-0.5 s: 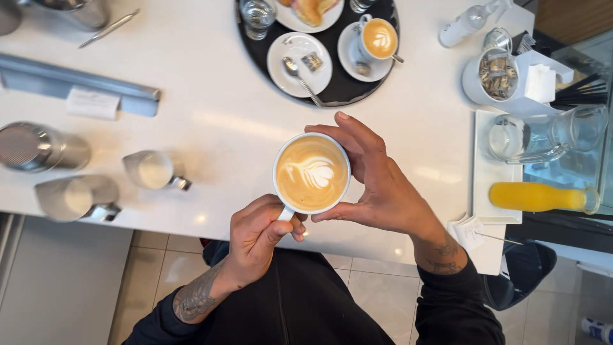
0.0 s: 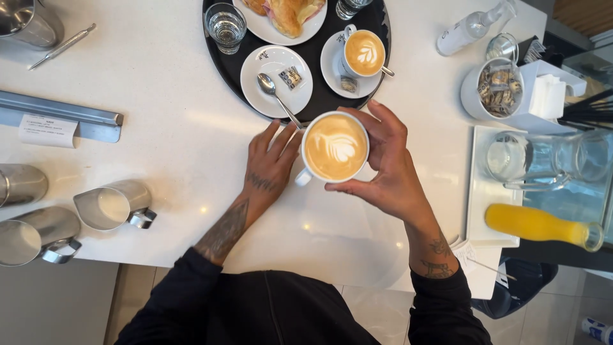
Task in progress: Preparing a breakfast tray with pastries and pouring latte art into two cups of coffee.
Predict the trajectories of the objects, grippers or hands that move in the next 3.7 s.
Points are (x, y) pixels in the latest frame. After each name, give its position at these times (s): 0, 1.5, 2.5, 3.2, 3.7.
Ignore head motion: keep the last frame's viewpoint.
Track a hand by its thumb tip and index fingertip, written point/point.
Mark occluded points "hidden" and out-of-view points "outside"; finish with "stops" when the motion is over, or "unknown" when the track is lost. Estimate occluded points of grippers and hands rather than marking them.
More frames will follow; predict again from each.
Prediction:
white cup of latte: (335, 148) (286, 61) (264, 75) hidden hidden
metal teaspoon: (279, 99) (261, 79) hidden hidden hidden
left hand: (291, 153)/(298, 133) (273, 127)/(277, 119) (220, 263)/(185, 278) outside outside
right hand: (326, 192)/(370, 104) (282, 98)/(307, 42) (196, 216)/(199, 229) outside outside

